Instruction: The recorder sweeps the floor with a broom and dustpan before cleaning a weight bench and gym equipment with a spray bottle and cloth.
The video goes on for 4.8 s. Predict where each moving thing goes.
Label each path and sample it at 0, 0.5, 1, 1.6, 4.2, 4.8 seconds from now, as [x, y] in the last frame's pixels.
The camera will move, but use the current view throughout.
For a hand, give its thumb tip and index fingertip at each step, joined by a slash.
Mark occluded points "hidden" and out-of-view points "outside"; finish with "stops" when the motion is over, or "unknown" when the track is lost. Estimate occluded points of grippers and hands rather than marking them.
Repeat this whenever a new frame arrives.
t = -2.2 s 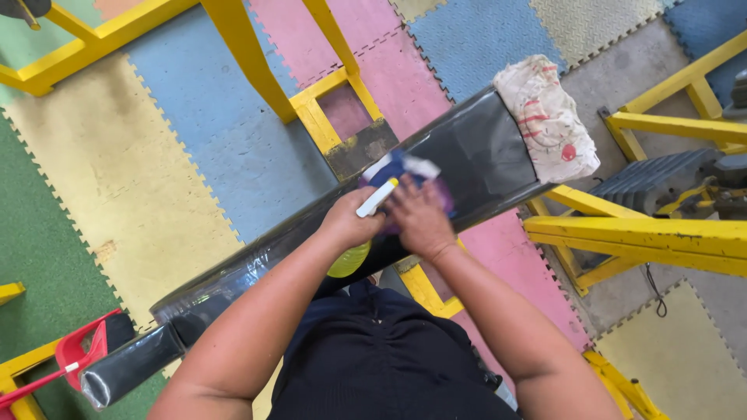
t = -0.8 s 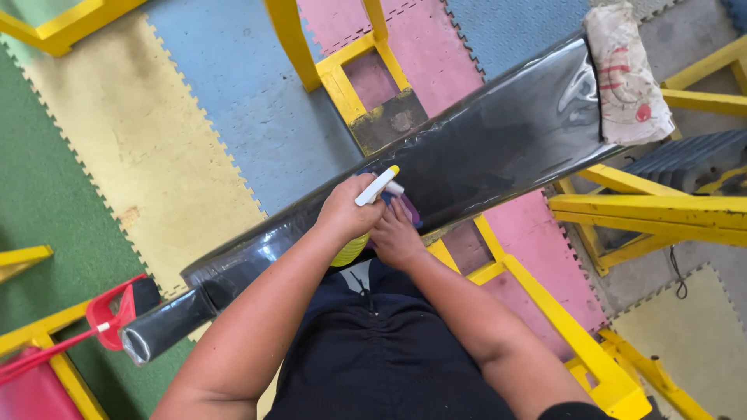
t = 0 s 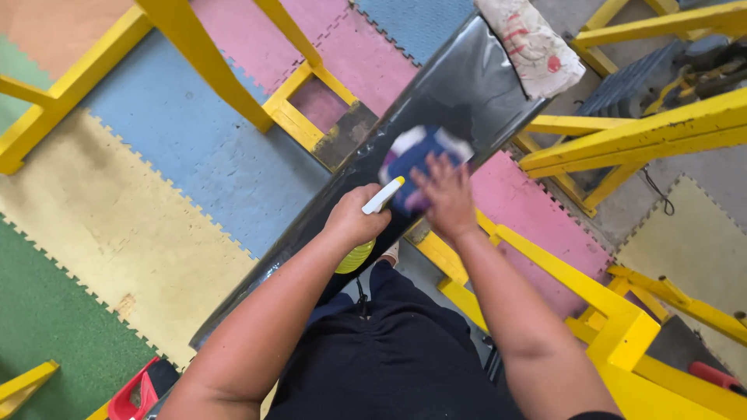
yellow spray bottle with white trigger: [363, 233] [378, 218] [367, 214] [365, 231] outside outside
blue, purple and white cloth: [423, 166] [416, 152] [400, 166] [461, 79] hidden outside
left hand: [386, 214]/[384, 202] [403, 194]/[400, 183] [390, 187]/[387, 170] [391, 209]/[391, 193] outside outside
right hand: [429, 202]/[413, 172] [428, 189]/[411, 172] [411, 202]/[385, 179] [475, 101]/[500, 74] unknown

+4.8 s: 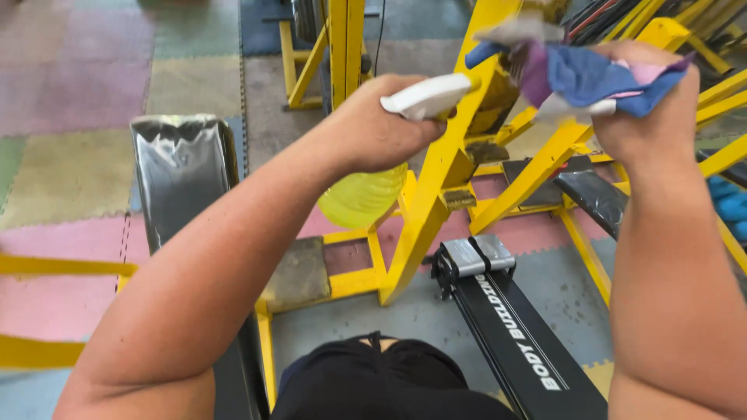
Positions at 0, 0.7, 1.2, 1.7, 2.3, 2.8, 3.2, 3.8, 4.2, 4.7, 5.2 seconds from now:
yellow spray bottle with white trigger: [377, 167] [412, 132] [407, 142] [391, 145] [388, 148] [418, 158] [392, 189] [430, 229] [439, 209] [420, 196] [427, 186]
blue, purple and white cloth: [589, 76] [648, 106] [524, 79] [554, 73] [588, 67] [575, 58] [519, 70] [621, 94] [538, 126] [577, 133] [543, 114]
left hand: [441, 126]/[451, 101] [475, 95]/[484, 75] [472, 102]/[483, 87] [456, 125]/[465, 90] [453, 113]/[457, 91] [485, 109]/[467, 82] [460, 144]/[448, 104] [492, 175]/[471, 144] [489, 150]/[478, 121] [481, 147]/[473, 119] [484, 141]/[473, 124]
right hand: [589, 80]/[584, 72] [655, 95]/[671, 74] [538, 93]/[532, 72] unknown

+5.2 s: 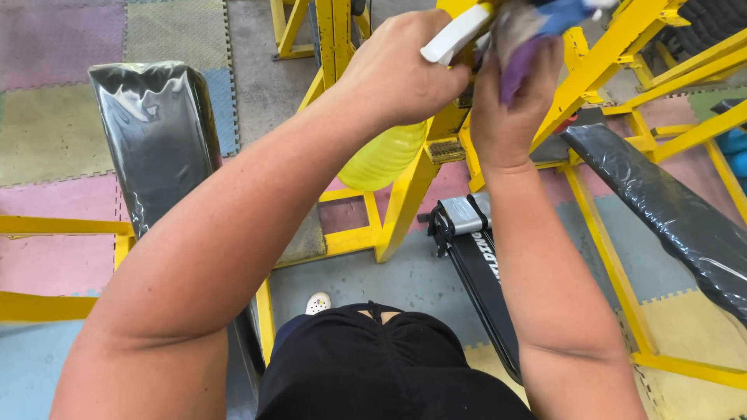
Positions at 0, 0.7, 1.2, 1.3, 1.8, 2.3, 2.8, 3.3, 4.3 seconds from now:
yellow spray bottle with white trigger: [396, 126] [363, 131] [329, 125] [329, 122] [318, 121] [305, 131] [323, 160] [344, 178] [397, 191]
blue, purple and white cloth: [535, 37] [461, 81] [453, 80] [471, 67] [500, 75] [550, 104] [441, 148] [434, 131] [500, 122]
left hand: [459, 69]/[449, 49] [419, 85]/[425, 61] [384, 84]/[394, 63] [384, 85]/[394, 66] [370, 91]/[386, 76] [357, 105]/[373, 90] [370, 143]/[384, 133] [390, 149]/[391, 143] [432, 150]/[422, 145]
right hand: [488, 60]/[533, 36] [444, 95]/[450, 81] [451, 88]/[458, 79] [478, 83]/[487, 73] [495, 107]/[508, 73] [542, 123]/[561, 96] [444, 162]/[449, 148] [416, 135]/[436, 109] [475, 130]/[491, 118]

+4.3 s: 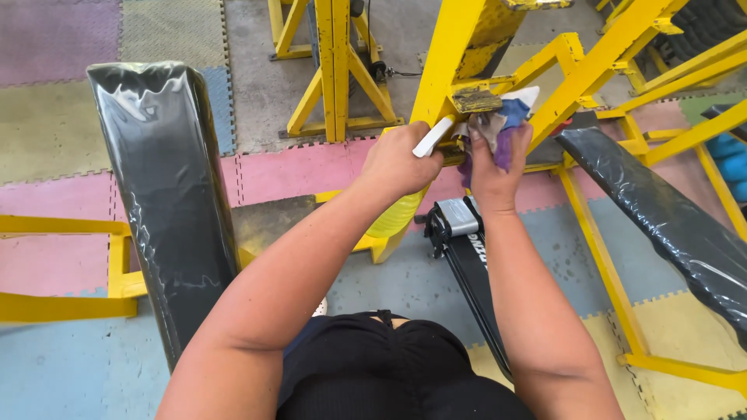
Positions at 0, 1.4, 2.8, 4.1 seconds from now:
yellow spray bottle with white trigger: [400, 195] [374, 162] [305, 37] [311, 148]
blue, purple and white cloth: [502, 128] [522, 129] outside [409, 147]
left hand: [435, 155]/[425, 150] [413, 127]/[412, 111] [342, 10]/[358, 3] [339, 135]/[345, 132]
right hand: [477, 135]/[492, 124] [507, 140]/[519, 118] [418, 20]/[430, 1] [405, 164]/[420, 159]

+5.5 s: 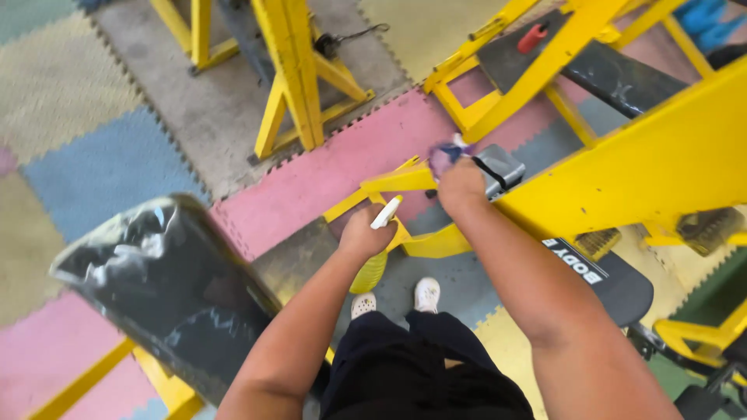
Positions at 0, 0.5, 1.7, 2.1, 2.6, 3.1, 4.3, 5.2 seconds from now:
yellow spray bottle with white trigger: [370, 255] [330, 320] [282, 399] [285, 403] [285, 396] [274, 362] [258, 354] [262, 381]
blue, purple and white cloth: [449, 157] [315, 216] [193, 234] [263, 330] [247, 330] [209, 271] [234, 288] [186, 240]
left hand: [394, 227]/[389, 220] [319, 285]/[312, 277] [267, 364]/[258, 359] [265, 365]/[257, 360] [263, 361]/[254, 357] [250, 326]/[245, 324] [234, 320]/[226, 320] [238, 353]/[228, 350]
right hand: [437, 190]/[439, 184] [335, 235]/[322, 224] [228, 249]/[188, 237] [274, 327]/[250, 328] [271, 322]/[245, 327] [240, 276]/[208, 270] [247, 295]/[226, 287] [216, 255]/[177, 243]

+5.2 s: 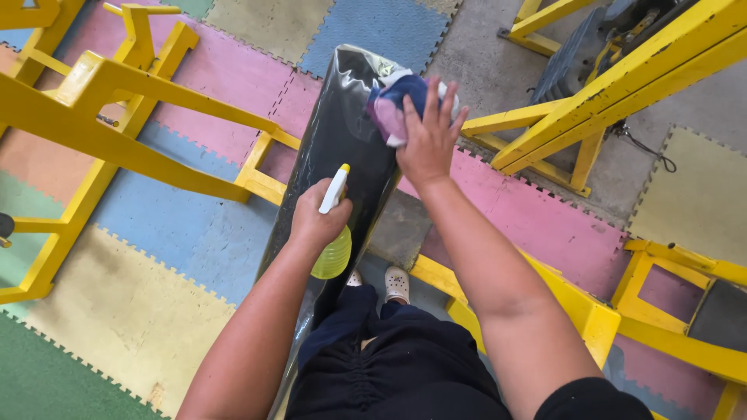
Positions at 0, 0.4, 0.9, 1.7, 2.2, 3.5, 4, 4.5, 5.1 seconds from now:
yellow spray bottle with white trigger: [331, 233] [333, 228] [334, 229] [350, 226] [361, 218] [352, 232] [331, 233] [286, 256] [258, 267]
blue, purple and white cloth: [409, 107] [370, 180] [375, 183] [380, 174] [420, 152] [405, 154] [407, 91] [346, 164] [316, 199]
left hand: [344, 201]/[342, 192] [349, 193]/[346, 183] [353, 197]/[350, 186] [371, 195]/[369, 187] [380, 191]/[380, 180] [370, 198]/[369, 189] [344, 204]/[342, 194] [302, 222]/[299, 213] [268, 232]/[268, 219]
right hand: [406, 138]/[403, 102] [362, 210]/[351, 179] [367, 216]/[358, 183] [373, 209]/[371, 181] [402, 166]/[418, 147] [385, 186]/[403, 156] [390, 129]/[385, 85] [350, 194]/[326, 169] [318, 223]/[294, 204]

